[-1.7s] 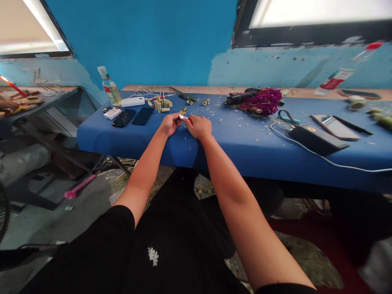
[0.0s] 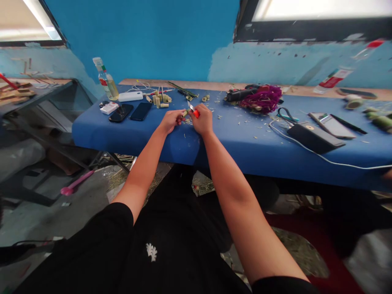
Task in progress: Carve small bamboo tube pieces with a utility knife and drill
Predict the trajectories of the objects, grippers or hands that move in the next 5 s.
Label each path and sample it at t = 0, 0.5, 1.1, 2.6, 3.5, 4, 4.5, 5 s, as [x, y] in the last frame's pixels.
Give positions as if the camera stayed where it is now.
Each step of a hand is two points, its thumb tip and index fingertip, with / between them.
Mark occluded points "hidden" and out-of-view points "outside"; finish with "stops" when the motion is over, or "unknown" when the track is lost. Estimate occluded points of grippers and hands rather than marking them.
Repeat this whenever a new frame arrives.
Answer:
red-handled utility knife: [194, 111] [199, 108] [190, 117] [197, 110] [192, 113] [203, 108] [194, 115] [193, 112]
right hand: [191, 112]/[188, 113] [195, 108]/[197, 103] [184, 115]/[191, 120] [189, 112]/[193, 110] [193, 117]/[191, 113] [201, 110]/[199, 106] [188, 115]/[188, 114] [190, 110]/[192, 119]

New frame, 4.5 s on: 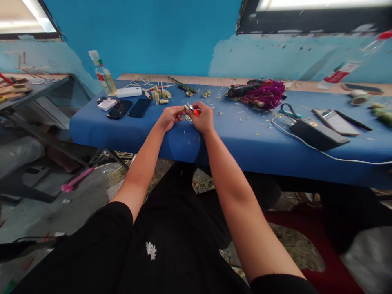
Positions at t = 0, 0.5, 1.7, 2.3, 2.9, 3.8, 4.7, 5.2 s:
left hand: [186, 107]/[185, 109] [180, 103]/[182, 103] [179, 105]/[181, 105] [179, 105]/[182, 107] stops
right hand: [188, 111]/[188, 110] [190, 106]/[192, 115] stops

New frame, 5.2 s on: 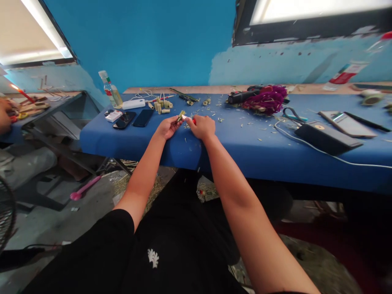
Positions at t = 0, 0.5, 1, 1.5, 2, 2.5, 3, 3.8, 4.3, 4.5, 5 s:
small green bamboo tube piece: [181, 116] [183, 118] [182, 116] [183, 117] [181, 114] [182, 119] [181, 119] [182, 126] [181, 127] [181, 127] [182, 123]
right hand: [187, 119]/[193, 124] [188, 116]/[195, 121] [188, 118]/[195, 123] [191, 114]/[197, 121] [186, 121]/[192, 122] [193, 113]/[198, 120] [194, 115]/[191, 114] [193, 116]/[196, 123] [192, 118]/[195, 122] stops

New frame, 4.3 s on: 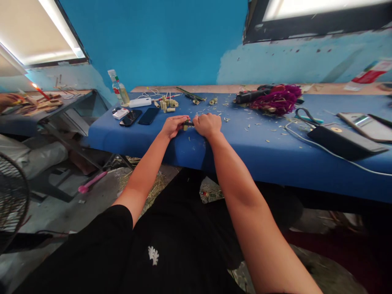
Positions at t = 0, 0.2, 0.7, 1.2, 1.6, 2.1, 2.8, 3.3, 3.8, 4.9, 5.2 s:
small green bamboo tube piece: [185, 126] [185, 125] [186, 122] [186, 124] [186, 128] [186, 128] [187, 124] [189, 124] [188, 129] [186, 119] [191, 118]
red-handled utility knife: [193, 123] [193, 124] [194, 125] [193, 125] [193, 125] [193, 124] [196, 125] [196, 124] [195, 126] [202, 119] [208, 115]
right hand: [197, 116]/[199, 121] [196, 117]/[199, 121] [197, 118]/[201, 123] [196, 119]/[200, 123] [198, 118]/[202, 122] [197, 119]/[200, 123] [197, 120]/[201, 124] [197, 121]/[200, 125] [200, 118]/[203, 124] [200, 117]/[204, 123] [203, 117]/[202, 113]

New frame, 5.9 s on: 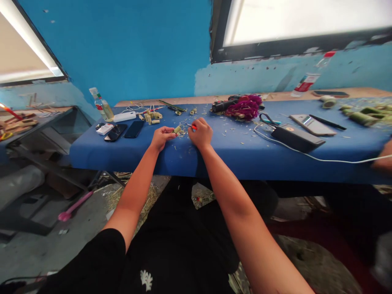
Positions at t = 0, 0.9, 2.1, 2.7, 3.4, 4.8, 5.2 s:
small green bamboo tube piece: [177, 130] [175, 125] [174, 127] [175, 118] [180, 104] [185, 100] [184, 101]
red-handled utility knife: [192, 127] [183, 131] [185, 129] [187, 124] [186, 109] [190, 108] [193, 106]
left hand: [178, 135]/[174, 131] [177, 131]/[177, 127] [178, 130]/[176, 128] [180, 123]/[178, 120] [182, 101]/[184, 103] stops
right hand: [190, 128]/[189, 128] [180, 131]/[183, 131] [181, 128]/[186, 130] [185, 123]/[189, 127] [184, 108]/[188, 112] [189, 105]/[191, 110] [192, 104]/[192, 111]

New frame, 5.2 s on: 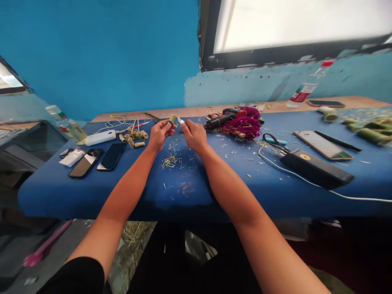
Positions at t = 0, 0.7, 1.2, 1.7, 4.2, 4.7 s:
red-handled utility knife: [183, 125] [197, 122] [184, 131] [195, 124] hidden [180, 130]
left hand: [172, 123]/[173, 122] [174, 127]/[177, 130] [173, 126]/[178, 130] [171, 125]/[171, 126] unknown
right hand: [181, 123]/[182, 130] [195, 121]/[196, 130] [179, 131]/[183, 137] [189, 120]/[193, 125] unknown

